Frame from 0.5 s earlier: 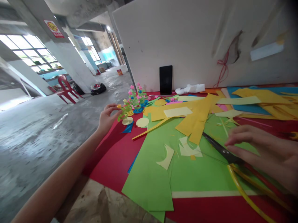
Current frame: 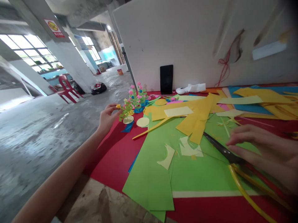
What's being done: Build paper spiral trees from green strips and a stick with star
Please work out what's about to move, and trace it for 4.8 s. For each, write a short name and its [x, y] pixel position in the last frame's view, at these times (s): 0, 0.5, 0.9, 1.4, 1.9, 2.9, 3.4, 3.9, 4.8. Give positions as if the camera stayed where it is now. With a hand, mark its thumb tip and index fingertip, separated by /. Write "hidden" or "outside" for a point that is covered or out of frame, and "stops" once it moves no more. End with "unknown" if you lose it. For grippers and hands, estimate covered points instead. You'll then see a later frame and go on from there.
green paper spiral tree with yellow star and pale round base: [125, 112] [173, 138] [207, 168] [206, 168] [204, 168] [204, 167] [202, 165] [202, 165] [200, 168]
left hand: [121, 110]/[121, 110] [173, 134]/[171, 132] [216, 171]/[218, 169] [215, 172]/[216, 172] [214, 169]/[213, 168] [216, 173]/[216, 160] [211, 166]/[207, 160] [212, 166]/[207, 160] [207, 182]/[214, 161]

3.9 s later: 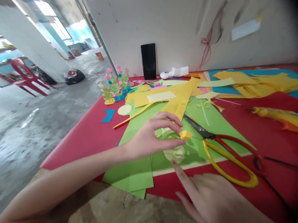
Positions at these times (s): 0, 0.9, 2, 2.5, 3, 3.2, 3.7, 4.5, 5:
left hand: [185, 144]/[181, 139] [179, 159]/[187, 139] [181, 149]/[182, 141] [186, 149]/[184, 142] [184, 148]/[182, 142] [184, 150]/[183, 142] [173, 162]/[185, 130] [171, 153]/[181, 132] [176, 151]/[179, 133]
right hand: [184, 190]/[175, 165] [183, 185]/[175, 166] [185, 186]/[175, 165] [187, 187]/[176, 166] [194, 148]/[184, 151] [192, 151]/[185, 153] [194, 147]/[189, 152] [193, 138]/[191, 138] [191, 145]/[185, 130]

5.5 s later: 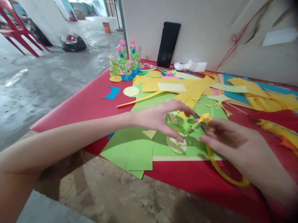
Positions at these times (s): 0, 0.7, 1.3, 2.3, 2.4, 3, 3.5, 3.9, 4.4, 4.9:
green paper spiral tree with yellow star and pale round base: [186, 129] [187, 131] [184, 135] [181, 136] stops
left hand: [183, 140]/[195, 116] [170, 172]/[173, 156] [171, 169]/[176, 153] [172, 170]/[176, 154] [172, 170]/[176, 154] [170, 168]/[175, 155] [170, 167]/[174, 154] [167, 166]/[174, 153] [169, 152]/[174, 152] [172, 146]/[172, 146]
right hand: [199, 137]/[199, 127] [199, 138]/[202, 131] [199, 136]/[200, 136] [190, 136]/[191, 132] [193, 136]/[194, 129] [199, 153]/[184, 149] [199, 153]/[183, 149] [197, 154]/[182, 147] [199, 153]/[184, 147] [201, 155]/[186, 152]

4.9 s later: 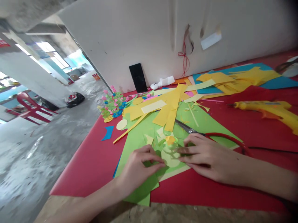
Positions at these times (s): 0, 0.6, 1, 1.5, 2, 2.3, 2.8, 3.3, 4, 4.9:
left hand: [164, 163]/[165, 163] [166, 160]/[165, 160] [167, 160]/[168, 160] [167, 161]/[174, 162] [166, 161]/[175, 161] [167, 161]/[175, 161] [166, 161]/[175, 160] [166, 161]/[175, 162] [163, 168]/[170, 167] [162, 175]/[172, 168]
right hand: [189, 162]/[177, 164] [188, 163]/[179, 165] [188, 163]/[179, 165] [188, 162]/[180, 165] [189, 162]/[180, 165] [189, 163]/[180, 166] [190, 162]/[179, 164] [189, 163]/[179, 164] [189, 163]/[178, 163] [189, 163]/[174, 159]

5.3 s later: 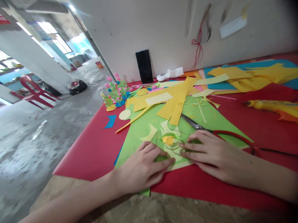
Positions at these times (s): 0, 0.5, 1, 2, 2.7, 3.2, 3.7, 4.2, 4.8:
green paper spiral tree with yellow star and pale round base: [171, 144] [172, 145] [170, 146] [108, 104] [107, 107] [107, 105] stops
left hand: [165, 168]/[176, 162] [164, 170]/[176, 162] [164, 171]/[173, 163] [111, 131]/[116, 132] [102, 124]/[108, 126] [106, 127]/[110, 128] [104, 126]/[104, 133] stops
right hand: [193, 159]/[179, 155] [197, 157]/[189, 158] [166, 146]/[165, 142] [101, 93]/[106, 93] [102, 101]/[105, 98] [103, 98]/[106, 95] unknown

